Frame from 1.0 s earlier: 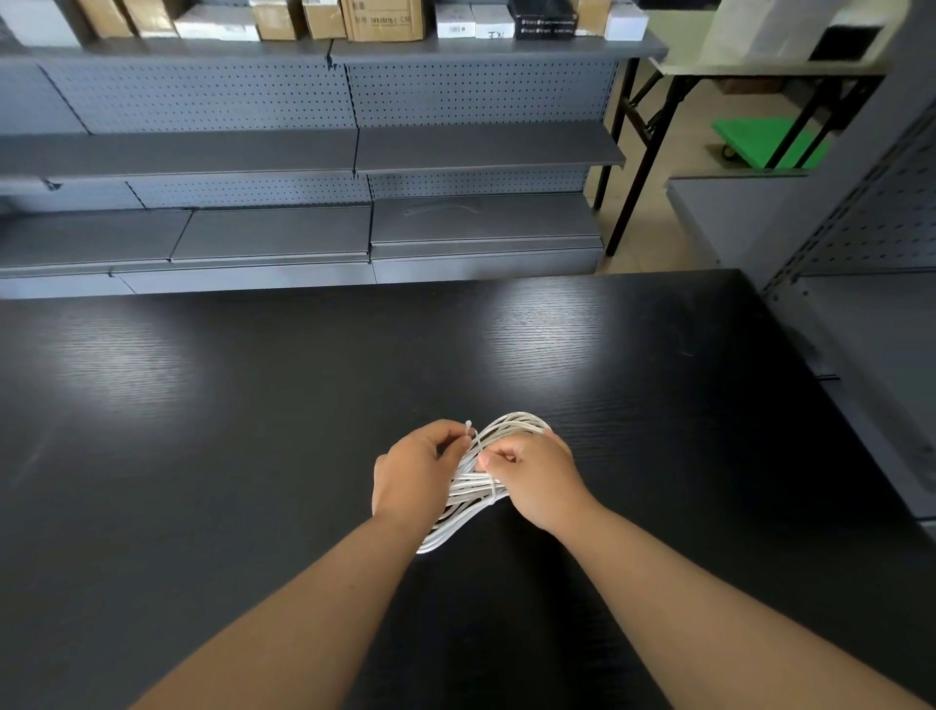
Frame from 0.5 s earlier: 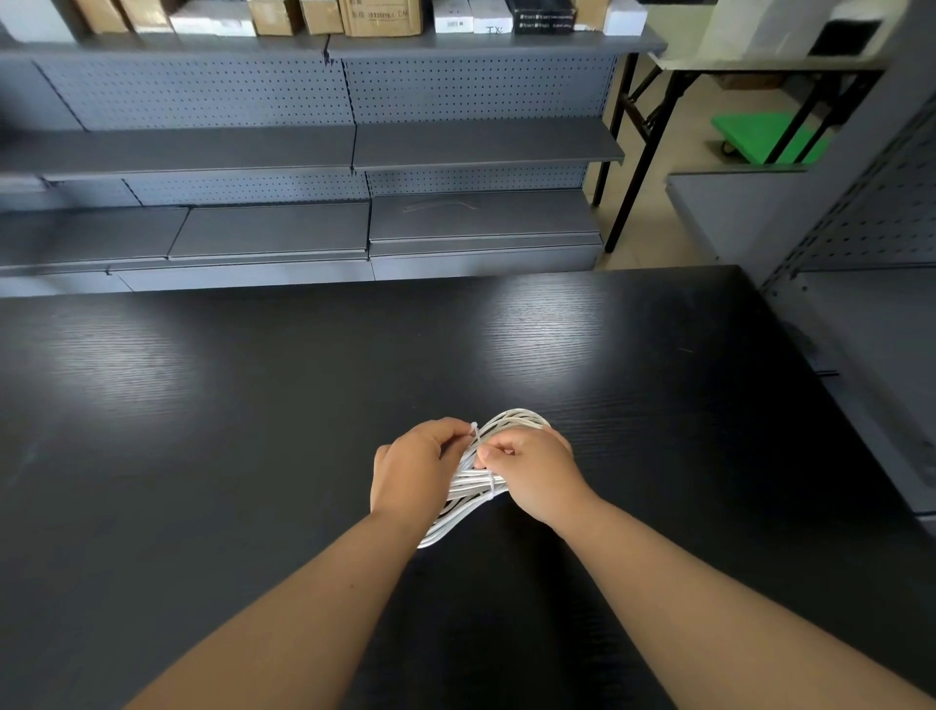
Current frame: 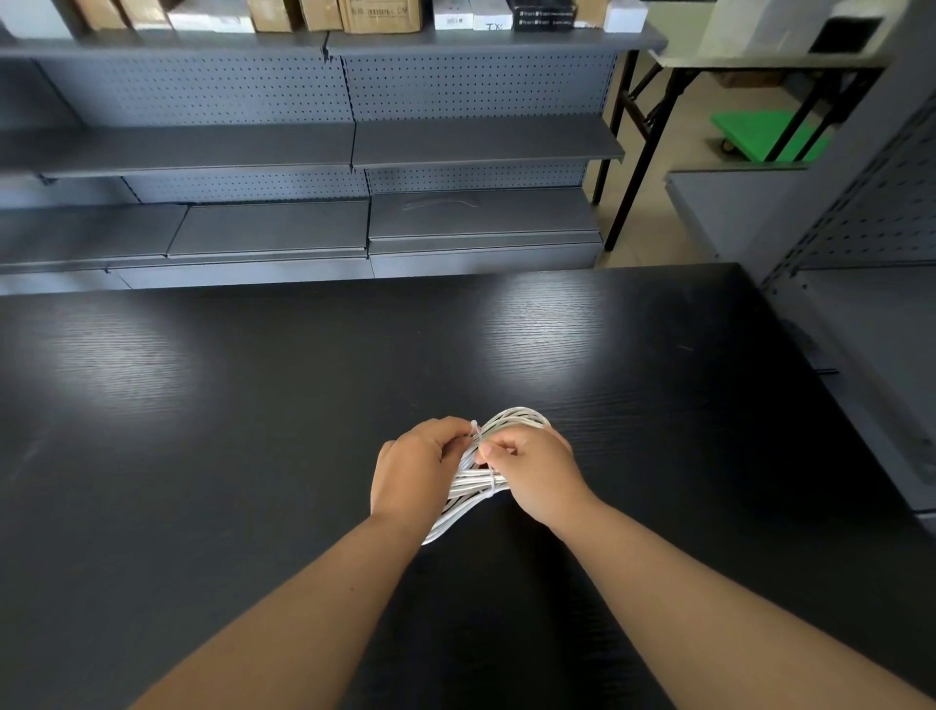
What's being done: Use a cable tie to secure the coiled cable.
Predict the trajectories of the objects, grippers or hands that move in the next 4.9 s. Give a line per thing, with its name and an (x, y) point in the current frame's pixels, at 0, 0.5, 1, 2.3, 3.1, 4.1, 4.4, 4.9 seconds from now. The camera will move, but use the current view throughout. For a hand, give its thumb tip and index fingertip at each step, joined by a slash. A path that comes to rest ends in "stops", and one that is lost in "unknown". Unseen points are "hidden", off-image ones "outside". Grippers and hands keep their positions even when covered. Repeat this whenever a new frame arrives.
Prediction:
white cable tie: (481, 451) (476, 442) (478, 454) (482, 461) (484, 462) (483, 477) (483, 469) (485, 465)
left hand: (466, 434)/(478, 432) (465, 431)/(473, 439) (464, 435)/(473, 438) (467, 435)/(474, 446) (465, 454)/(479, 445) (462, 467)/(473, 469) (472, 467)/(478, 451) (476, 471)/(486, 458)
right hand: (484, 438)/(471, 457) (480, 436)/(474, 454) (474, 447)/(463, 465) (476, 448)/(469, 468) (478, 444)/(467, 461) (464, 436)/(466, 454) (475, 417)/(477, 425) (487, 415)/(484, 420)

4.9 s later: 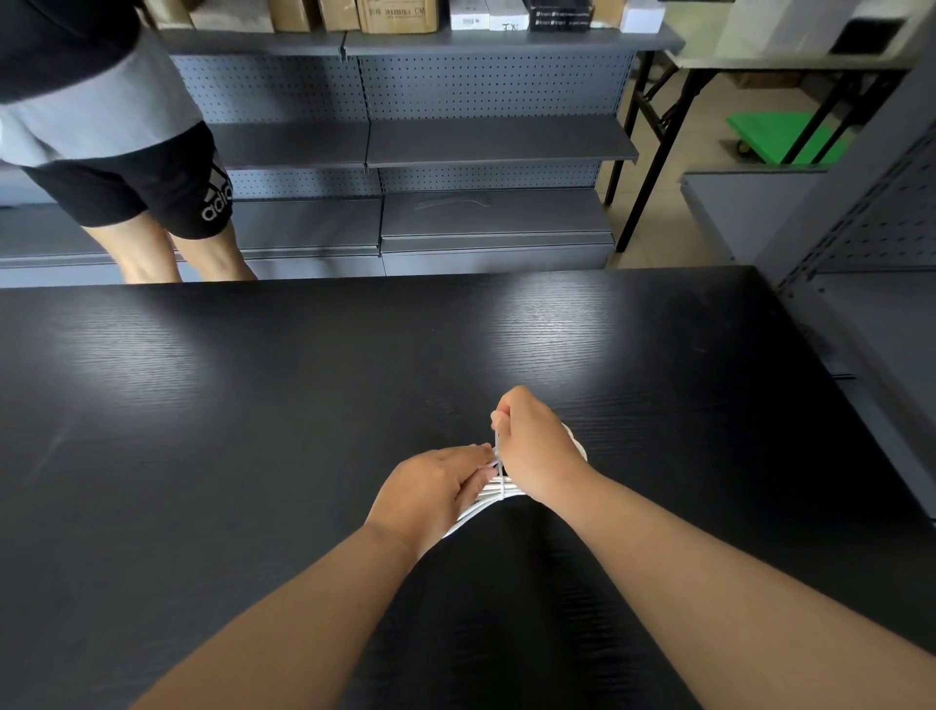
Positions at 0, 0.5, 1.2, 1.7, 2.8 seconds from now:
coiled white cable: (494, 483) (499, 478) (495, 473) (493, 481) (404, 463)
white cable tie: (499, 461) (502, 455) (496, 449) (490, 442) (412, 423)
left hand: (490, 466)/(499, 454) (495, 465)/(494, 470) (482, 490)/(483, 468) (486, 481)/(483, 474) (344, 508)/(339, 459)
right hand: (502, 412)/(498, 417) (518, 396)/(507, 407) (511, 390)/(502, 397) (488, 433)/(475, 440) (467, 494)/(438, 418)

